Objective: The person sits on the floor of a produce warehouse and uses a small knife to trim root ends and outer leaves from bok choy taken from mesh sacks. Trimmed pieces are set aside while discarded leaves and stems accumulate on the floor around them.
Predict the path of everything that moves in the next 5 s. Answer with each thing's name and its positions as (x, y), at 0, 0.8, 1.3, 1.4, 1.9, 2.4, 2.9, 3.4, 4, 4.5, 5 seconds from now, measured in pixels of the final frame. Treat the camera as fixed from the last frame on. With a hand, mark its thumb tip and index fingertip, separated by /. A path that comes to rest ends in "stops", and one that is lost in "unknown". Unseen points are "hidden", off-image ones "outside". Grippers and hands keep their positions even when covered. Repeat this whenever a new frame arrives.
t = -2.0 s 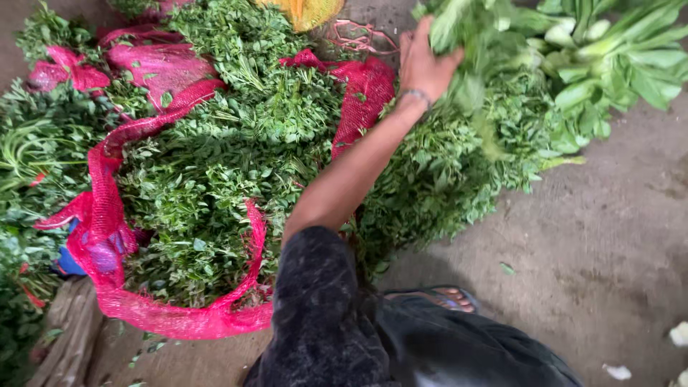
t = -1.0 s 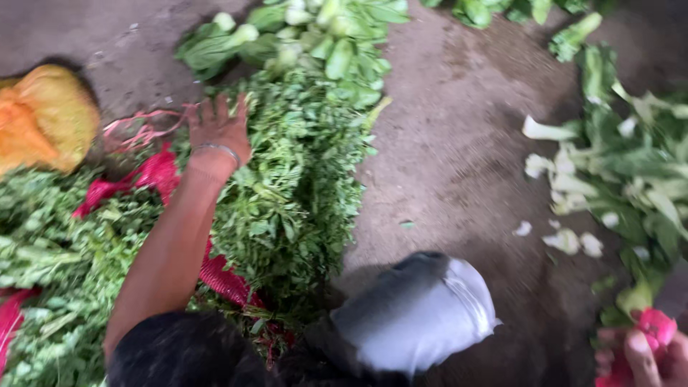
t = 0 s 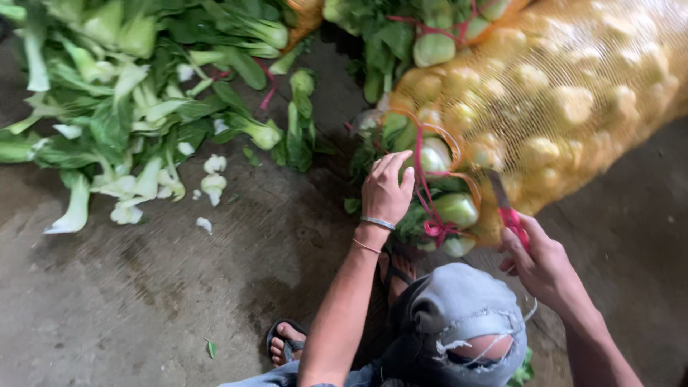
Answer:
pink-handled knife: (510, 215) (476, 212) (475, 199) (476, 194) (467, 189) (464, 186) (473, 182) (485, 178) (483, 179) (477, 181) (484, 183)
pink plastic string: (428, 206) (419, 178) (424, 172) (424, 168) (426, 168) (429, 163) stops
left hand: (413, 169)/(411, 150) (422, 186)/(415, 174) (431, 164)/(428, 169) (430, 159)/(430, 164) (429, 157)/(431, 160) (431, 154)/(432, 157) (436, 155)/(438, 155) (439, 154)/(442, 153) (440, 160)/(445, 158) (437, 157)/(441, 155) (433, 160)/(438, 156)
right hand: (508, 236)/(506, 222) (474, 233)/(475, 216) (471, 217)/(477, 203) (470, 213)/(477, 202) (462, 207)/(472, 199) (463, 205)/(475, 203) (474, 197)/(485, 197) (488, 193)/(499, 195) (483, 192)/(496, 188) (476, 197)/(487, 194) (482, 202)/(487, 191)

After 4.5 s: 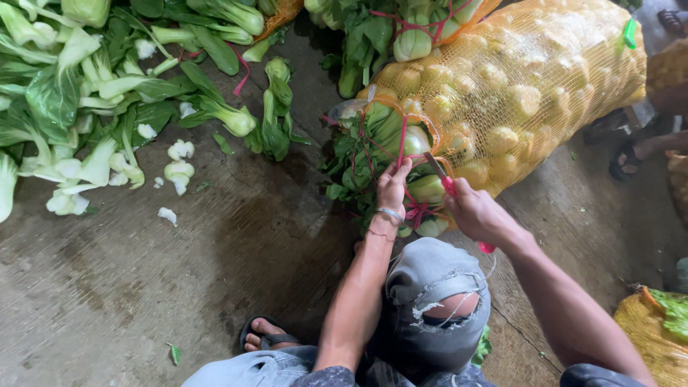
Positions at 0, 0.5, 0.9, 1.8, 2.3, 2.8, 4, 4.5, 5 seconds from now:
pink-handled knife: (447, 183) (453, 185) (460, 191) (428, 121) (427, 120) (424, 111) (387, 92) (378, 97) (375, 73)
pink plastic string: (401, 167) (401, 166) (400, 164) (404, 166) (405, 161) (385, 185) (397, 166) (396, 166) (391, 173)
left hand: (408, 161)/(411, 159) (404, 163)/(408, 160) (403, 165)/(410, 156) (401, 159)/(409, 166) (404, 159)/(410, 164) (382, 162)/(390, 171) (375, 121)/(368, 115) (374, 120)/(367, 115) (357, 140)/(351, 140)
right hand: (447, 198)/(455, 196) (452, 202)/(456, 193) (456, 207)/(460, 199) (436, 123)/(432, 120) (437, 123)/(434, 117) (428, 123)/(431, 109) (390, 98)/(396, 89) (378, 97)/(396, 101) (377, 82)/(390, 75)

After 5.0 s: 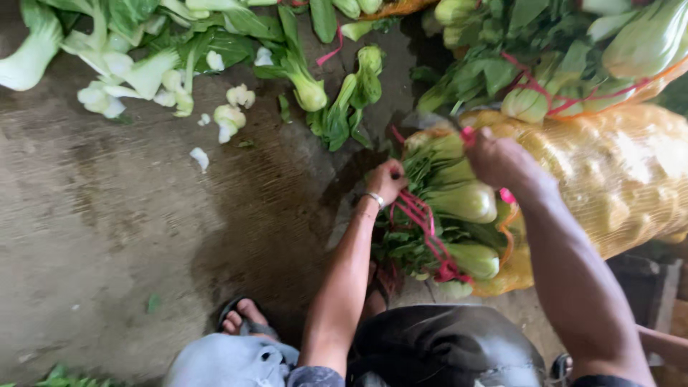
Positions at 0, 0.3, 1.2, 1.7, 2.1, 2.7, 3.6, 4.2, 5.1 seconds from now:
pink-handled knife: (468, 135) (537, 197) (456, 340) (442, 327) (424, 345) (408, 345) (414, 340) (431, 355) (419, 341)
pink plastic string: (425, 228) (415, 237) (430, 314) (428, 316) (407, 313) (407, 318) (393, 304) hidden hidden
bok choy head: (471, 260) (471, 260) (471, 260) (471, 260) (471, 260) (471, 260) (471, 260) (436, 319) (443, 298)
left hand: (406, 179)/(400, 176) (401, 179)/(385, 152) (428, 316)/(423, 314) (421, 319)/(422, 318) (401, 318)/(396, 314) (402, 337)/(403, 316) (394, 300)/(384, 298) (368, 309)/(364, 293) (355, 315)/(377, 314)
right hand: (467, 147)/(481, 144) (532, 225)/(537, 218) (449, 350)/(453, 341) (434, 338)/(443, 333) (418, 352)/(427, 344) (402, 354)/(408, 346) (407, 348)/(409, 341) (420, 360)/(421, 357) (408, 344)/(410, 339)

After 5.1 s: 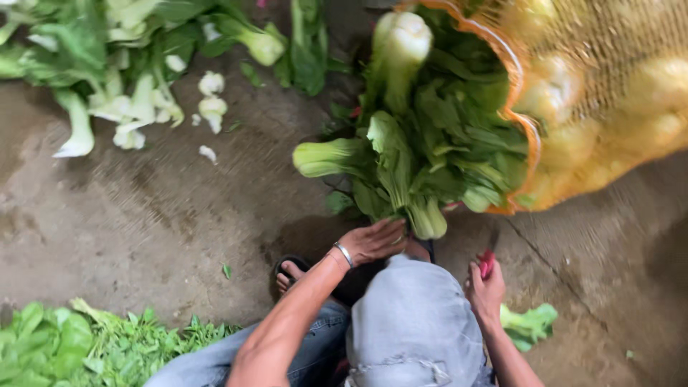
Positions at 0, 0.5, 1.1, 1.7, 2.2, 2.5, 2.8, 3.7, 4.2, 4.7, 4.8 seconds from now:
pink-handled knife: (488, 259) (526, 207) (268, 92) (195, 115) (132, 74) (112, 142) (133, 176) (103, 184) (128, 62) (86, 109) (112, 137)
bok choy head: (424, 213) (313, 240) outside outside outside outside outside outside outside outside outside
left hand: (387, 245)/(409, 240) (404, 242)/(389, 179) (62, 217)/(157, 117) (234, 196)/(191, 130) (183, 256)/(190, 193) (137, 215)/(128, 154) (162, 192)/(86, 151) (144, 199)/(38, 164) (153, 226)/(73, 168) (146, 205)/(53, 142) (146, 189)/(29, 134)
right hand: (472, 264)/(477, 258) (500, 218)/(505, 205) (284, 117)/(277, 81) (203, 174)/(206, 129) (145, 126)/(137, 97) (126, 165)/(122, 120) (142, 192)/(177, 152) (109, 203)/(155, 155) (146, 107)/(172, 72) (94, 181)/(76, 106) (124, 207)/(92, 124)

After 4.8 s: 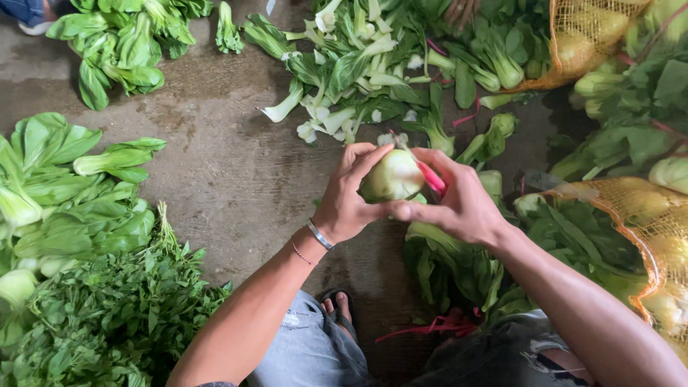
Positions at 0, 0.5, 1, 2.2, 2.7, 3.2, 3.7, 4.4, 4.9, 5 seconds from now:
pink-handled knife: (428, 174) (442, 151) (420, 157) (401, 181) (401, 185) (409, 172) (439, 136) (436, 146) (431, 165) (447, 155)
bok choy head: (392, 177) (394, 186) (391, 182) (374, 169) (373, 172) (373, 178) (365, 177) (388, 202) (388, 200) (377, 201)
left hand: (407, 207)/(390, 144) (400, 205)/(389, 144) (396, 209)/(381, 148) (401, 190)/(360, 140) (398, 190)/(359, 142) (389, 199)/(361, 147) (389, 204)/(358, 153) (380, 181)/(403, 174) (387, 214)/(405, 177) (372, 211)/(399, 176)
right hand: (405, 211)/(410, 158) (421, 171)/(412, 158) (393, 203)/(397, 164) (402, 191)/(440, 189) (403, 194)/(439, 190) (407, 186)/(444, 183) (447, 144)/(470, 162) (414, 183)/(410, 162) (423, 206)/(422, 180) (431, 196)/(425, 169)

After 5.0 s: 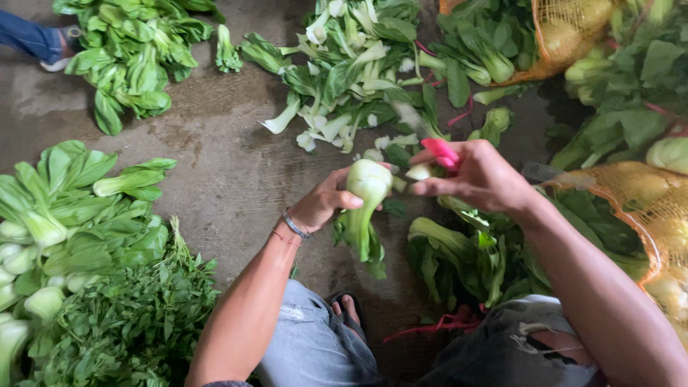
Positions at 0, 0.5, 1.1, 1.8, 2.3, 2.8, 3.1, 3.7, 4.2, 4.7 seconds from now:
pink-handled knife: (430, 144) (397, 176) (398, 174) (421, 160) (472, 114) (416, 178) (437, 168) (512, 212) (546, 241) (516, 226)
bok choy head: (367, 193) (362, 172) (371, 170) (398, 181) (420, 146) (378, 201) (192, 58) hidden hidden hidden
left hand: (361, 203)/(387, 169) (378, 196)/(374, 158) (384, 199)/(385, 155) (414, 214)/(409, 164) (377, 225)/(372, 185) (391, 228)/(391, 216) (206, 77)/(221, 78) (392, 238)/(390, 209) (443, 247)/(420, 216) (427, 260)/(422, 228)
right hand: (417, 184)/(411, 160) (402, 185)/(421, 171) (399, 184)/(420, 170) (408, 203)/(407, 153) (433, 144)/(446, 102) (406, 192)/(411, 167) (425, 188)/(431, 159) (504, 228)/(507, 221) (533, 257)/(531, 247) (506, 242)/(503, 229)

